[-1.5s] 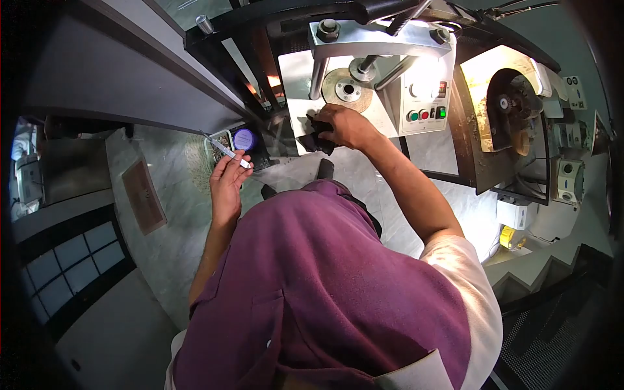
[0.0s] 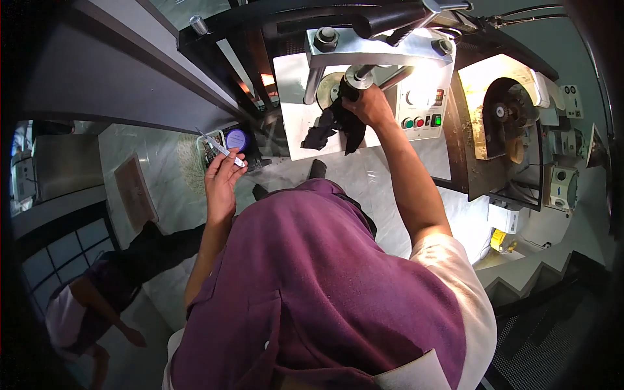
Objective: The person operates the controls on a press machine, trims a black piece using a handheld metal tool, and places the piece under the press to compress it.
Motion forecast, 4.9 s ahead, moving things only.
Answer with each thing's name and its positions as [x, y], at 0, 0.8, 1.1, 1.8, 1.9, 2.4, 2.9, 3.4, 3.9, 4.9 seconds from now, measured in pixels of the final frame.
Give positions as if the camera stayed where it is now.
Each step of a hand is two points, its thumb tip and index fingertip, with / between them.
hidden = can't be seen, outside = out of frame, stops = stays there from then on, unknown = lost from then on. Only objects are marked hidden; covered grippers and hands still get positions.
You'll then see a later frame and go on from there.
black cloth rag: [337, 124] [338, 122] [337, 116] [339, 113] [338, 113] [271, 136] [250, 168] [236, 182] [219, 216] [222, 226]
slim metal knife with white handle: [222, 149] [222, 134] [219, 125] [211, 114] [212, 114] [234, 108] [237, 137] [228, 170] [204, 211] [213, 228]
small dark cylindrical piece: hidden hidden hidden hidden hidden [298, 135] [340, 140] [353, 146] [379, 124] [350, 91]
left hand: [230, 153]/[235, 148] [231, 138]/[235, 134] [228, 129]/[234, 127] [218, 117]/[226, 115] [218, 117]/[225, 115] [238, 124]/[245, 123] [250, 150]/[254, 137] [238, 177]/[234, 177] [222, 215]/[219, 217] [226, 229]/[226, 231]
right hand: [345, 99]/[349, 80] [354, 99]/[360, 86] [358, 97]/[368, 83] [367, 100]/[376, 94] [368, 97]/[377, 90] [292, 147]/[289, 132] [334, 154]/[345, 140] [350, 162]/[354, 147] [373, 129]/[379, 118] [344, 92]/[357, 79]

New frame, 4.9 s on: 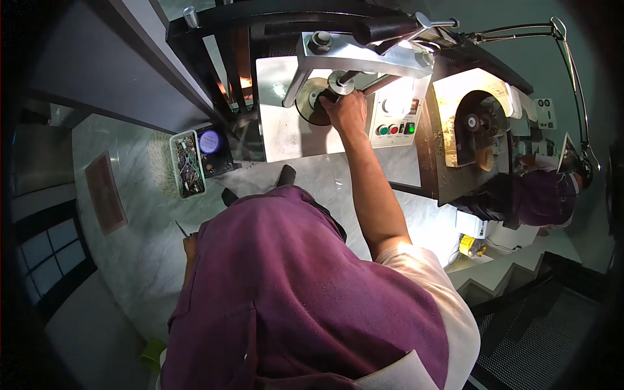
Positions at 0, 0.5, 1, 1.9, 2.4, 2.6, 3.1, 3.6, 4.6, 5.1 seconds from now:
black cloth rag: [192, 229] [193, 235] [193, 234] [193, 233] [241, 168] [282, 165] [318, 157] [306, 167] [238, 202] hidden
slim metal knife with white handle: [183, 231] [181, 228] [181, 229] [181, 227] [203, 131] [263, 114] [291, 133] [290, 135] [200, 201] [166, 246]
small dark cylindrical piece: [330, 97] [331, 97] [328, 97] [351, 104] hidden hidden hidden hidden hidden hidden
left hand: [196, 232]/[196, 235] [195, 231]/[194, 234] [193, 230]/[196, 234] [193, 230]/[192, 232] [212, 154]/[216, 143] [275, 151]/[273, 140] [306, 156]/[299, 149] [304, 154]/[298, 153] [205, 198]/[215, 202] [163, 240]/[171, 244]
right hand: [324, 97]/[337, 85] [327, 98]/[335, 92] [325, 100]/[334, 89] [344, 106]/[350, 99] [274, 171]/[268, 161] [294, 164]/[287, 155] [325, 175]/[320, 147] [315, 173]/[305, 162] [237, 195]/[231, 195] [223, 170]/[234, 168]

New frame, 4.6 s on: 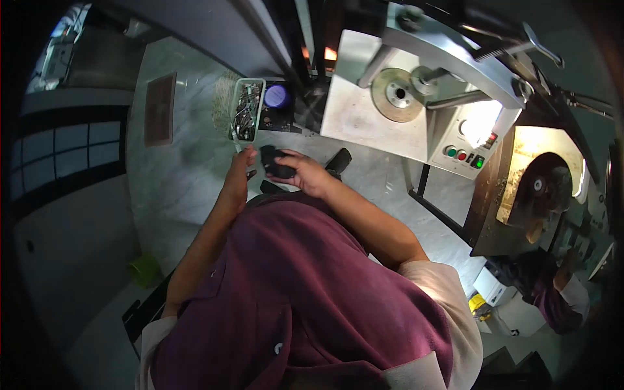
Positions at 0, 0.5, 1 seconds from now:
slim metal knife with white handle: [238, 146] [191, 176] [189, 181]
left hand: [243, 146]/[252, 153] [190, 170]/[196, 177] [188, 167]/[195, 170]
right hand: [277, 155]/[272, 153] [277, 127]/[289, 129] [226, 138]/[223, 138]

